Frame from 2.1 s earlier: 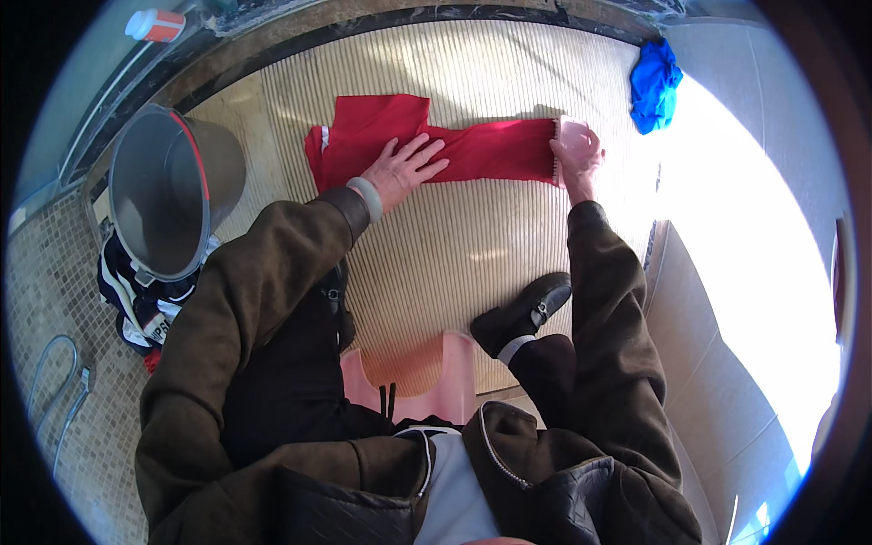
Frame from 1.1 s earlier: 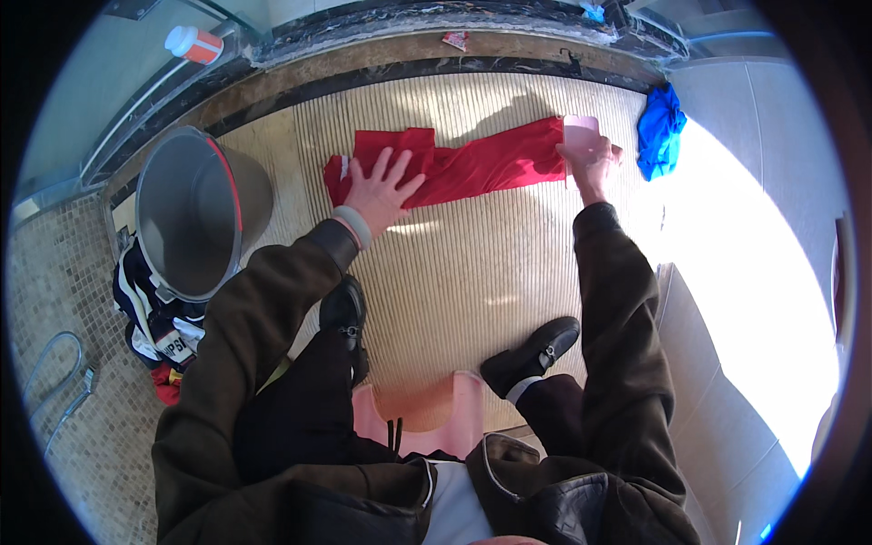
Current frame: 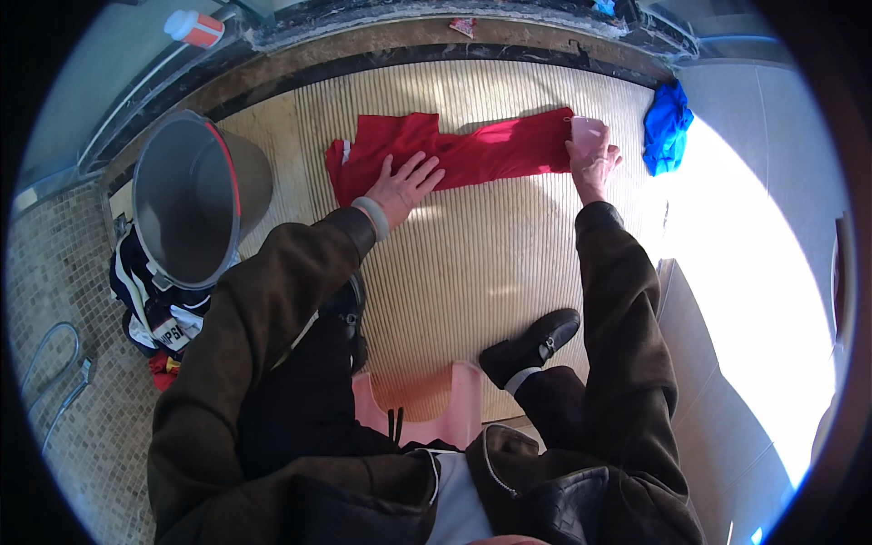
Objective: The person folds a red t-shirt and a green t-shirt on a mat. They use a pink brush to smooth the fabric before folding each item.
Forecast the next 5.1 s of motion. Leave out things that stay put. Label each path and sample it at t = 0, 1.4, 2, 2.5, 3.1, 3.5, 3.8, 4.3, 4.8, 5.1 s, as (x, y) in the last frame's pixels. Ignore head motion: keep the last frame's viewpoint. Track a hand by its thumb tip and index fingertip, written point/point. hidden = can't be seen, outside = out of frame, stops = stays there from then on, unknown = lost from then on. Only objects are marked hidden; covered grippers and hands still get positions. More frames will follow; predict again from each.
red t-shirt: (444, 153) (204, 148) (205, 178) (211, 157) stops
pink scrub brush: (587, 138) (229, 296) (240, 306) (272, 310) (300, 367) hidden hidden hidden hidden hidden
green t-shirt: hidden (259, 475) (262, 423) (266, 396) (228, 477) hidden hidden hidden hidden outside
left hand: (404, 196)/(441, 172) (211, 181)/(199, 163) (227, 235)/(197, 216) (320, 368)/(290, 345) (194, 429)/(198, 397) unknown
right hand: (559, 146)/(596, 126) (225, 318)/(260, 212) (236, 318)/(250, 237) (275, 313)/(284, 243) (334, 305)/(349, 204) unknown

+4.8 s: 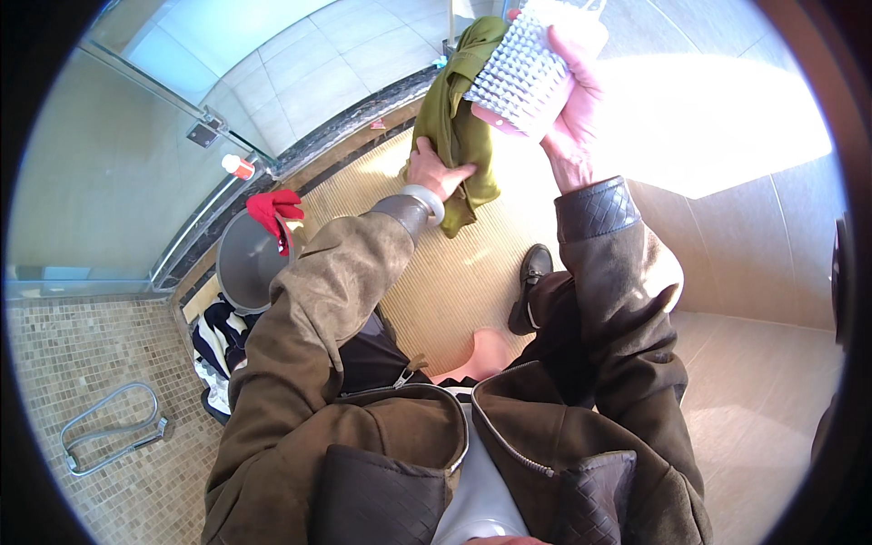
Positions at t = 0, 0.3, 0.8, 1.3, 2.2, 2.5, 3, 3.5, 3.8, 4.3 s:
pink scrub brush: (534, 68) (625, 86) (627, 122) (527, 189) (494, 221) stops
green t-shirt: (456, 123) (520, 142) (500, 149) (447, 103) (379, 133) (423, 139) (378, 134) (401, 144) (377, 148) (366, 130)
left hand: (469, 172)/(435, 146) (420, 163)/(425, 148) (410, 110)/(409, 113) (436, 105)/(440, 101) (340, 73)/(349, 69) (405, 68)/(410, 62) (482, 103)/(467, 114) (441, 118)/(425, 103) (423, 105)/(414, 95) (375, 77)/(375, 69)
right hand: (566, 39)/(528, 21) (652, 70)/(614, 43) (652, 107)/(632, 97) (516, 178)/(518, 189) (486, 107)/(478, 104) (503, 64)/(478, 60) (471, 101)/(444, 98) (452, 88)/(435, 94) (416, 124)/(436, 85) (445, 143)/(450, 134)

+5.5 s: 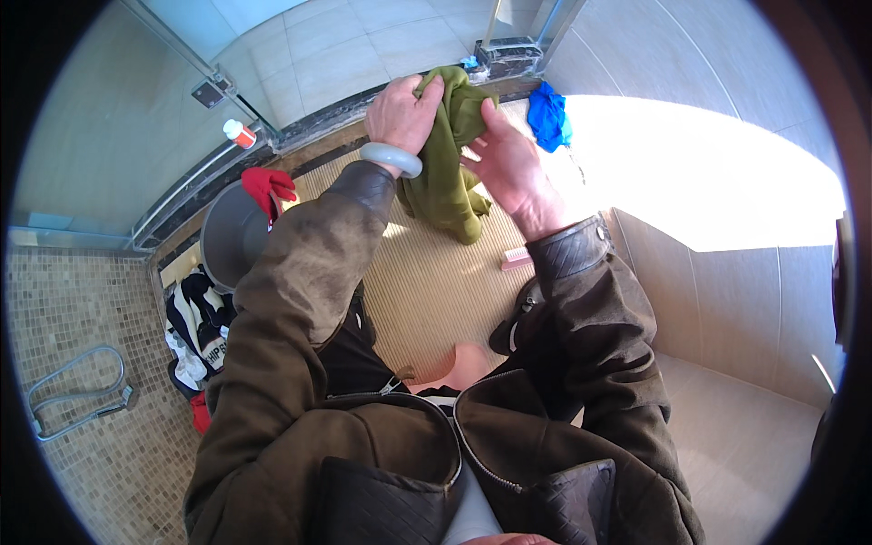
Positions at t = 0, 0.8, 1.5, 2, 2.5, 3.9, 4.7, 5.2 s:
green t-shirt: (447, 157) (449, 172) (440, 181) (456, 167) (455, 175) (452, 166) (430, 137) (476, 163)
left hand: (453, 85)/(432, 93) (464, 121)/(475, 108) (516, 145)/(490, 145) (462, 82)/(447, 93) (474, 123)/(473, 109) (443, 88)/(427, 89) (406, 70)/(423, 58) (502, 126)/(493, 111)
right hand: (492, 99)/(466, 100) (468, 149)/(470, 120) (502, 112)/(472, 96) (502, 100)/(466, 94) (475, 124)/(481, 116) (499, 110)/(470, 120) (450, 185)/(452, 154) (536, 93)/(507, 82)

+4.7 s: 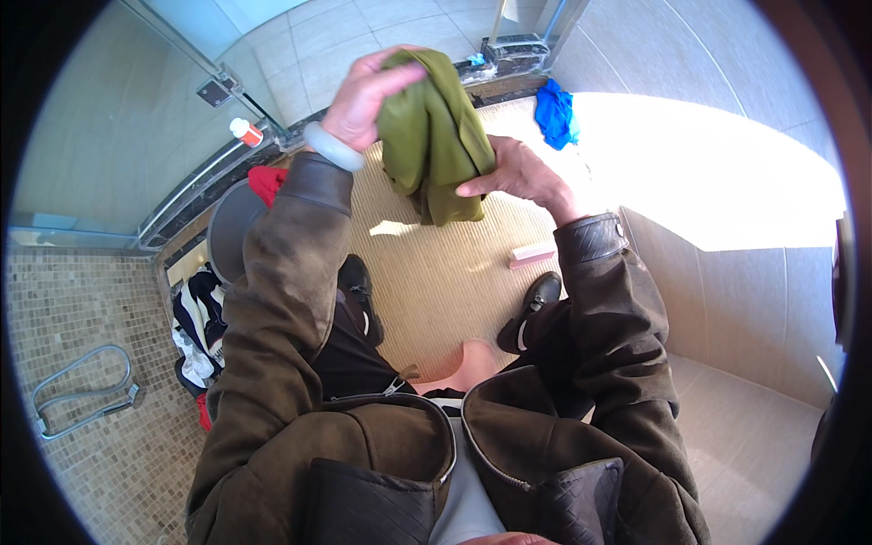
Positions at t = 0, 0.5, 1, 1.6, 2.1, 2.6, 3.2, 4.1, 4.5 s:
green t-shirt: (436, 136) (482, 162) (465, 185) (468, 173) (426, 141) (473, 135) (469, 161) (454, 164) (432, 124)
left hand: (412, 69)/(429, 57) (508, 125)/(498, 110) (483, 102)/(459, 106) (478, 139)/(480, 130) (402, 74)/(427, 68) (466, 89)/(464, 81) (478, 117)/(460, 112) (464, 126)/(456, 119) (396, 61)/(393, 50)
right hand: (456, 184)/(458, 153) (541, 92)/(512, 80) (505, 117)/(461, 106) (501, 92)/(473, 85) (455, 178)/(459, 155) (541, 89)/(504, 86) (504, 125)/(462, 116) (465, 155)/(483, 135) (499, 138)/(493, 127)

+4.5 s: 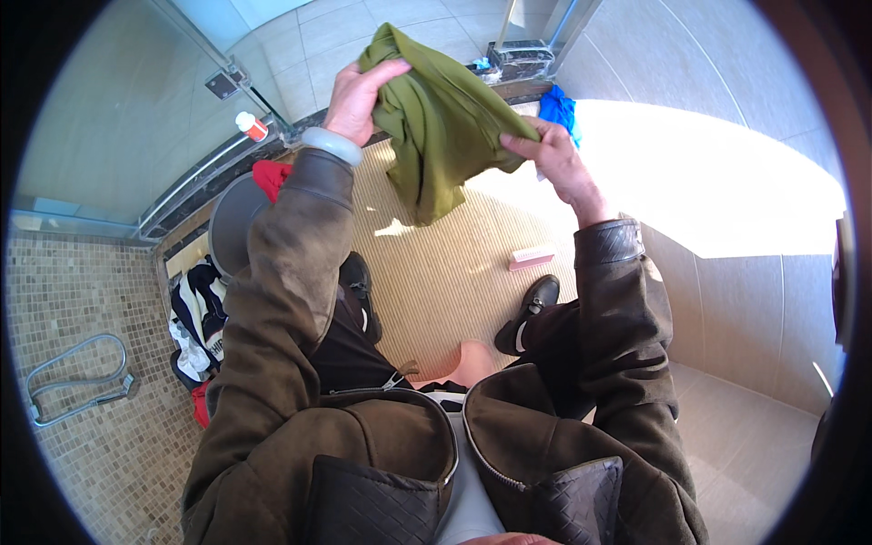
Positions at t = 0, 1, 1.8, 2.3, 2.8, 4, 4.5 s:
green t-shirt: (439, 123) (455, 141) (462, 127) (475, 159) (492, 175) (442, 164) (455, 153)
left hand: (406, 60)/(403, 49) (455, 79)/(452, 78) (446, 109)/(396, 53) (470, 106)/(465, 109) (492, 131)/(480, 138) (460, 110)/(467, 88) (425, 84)/(408, 64)
right hand: (503, 139)/(498, 129) (514, 99)/(489, 94) (530, 101)/(504, 93) (538, 100)/(506, 105) (511, 115)/(482, 112) (468, 184)/(469, 167) (542, 96)/(516, 90)

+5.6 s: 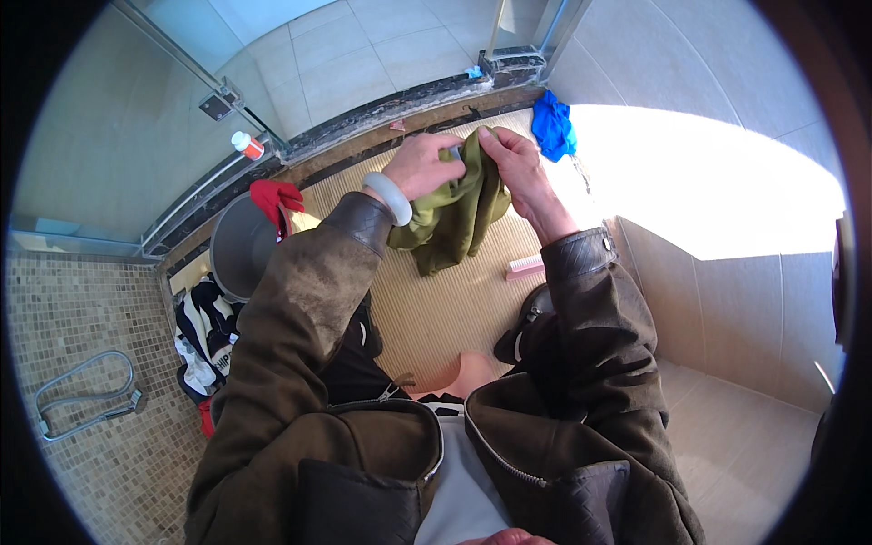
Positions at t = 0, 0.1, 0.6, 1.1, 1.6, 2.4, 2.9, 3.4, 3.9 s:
green t-shirt: (456, 204) (447, 198) (418, 158) (458, 182) (461, 208) (444, 177) (475, 219) (485, 182) (487, 173)
left hand: (460, 166)/(463, 141) (452, 149)/(453, 141) (358, 74)/(371, 74) (479, 143)/(463, 147) (495, 194)/(471, 145) (403, 105)/(409, 107) (488, 217)/(470, 215) (510, 204)/(505, 183) (473, 164)/(453, 163)
right hand: (479, 129)/(473, 144) (470, 137)/(471, 149) (475, 181)/(474, 179) (489, 128)/(450, 120) (523, 138)/(485, 132) (515, 178)/(502, 174) (509, 208)/(478, 205) (527, 170)/(496, 165) (517, 180)/(473, 184)

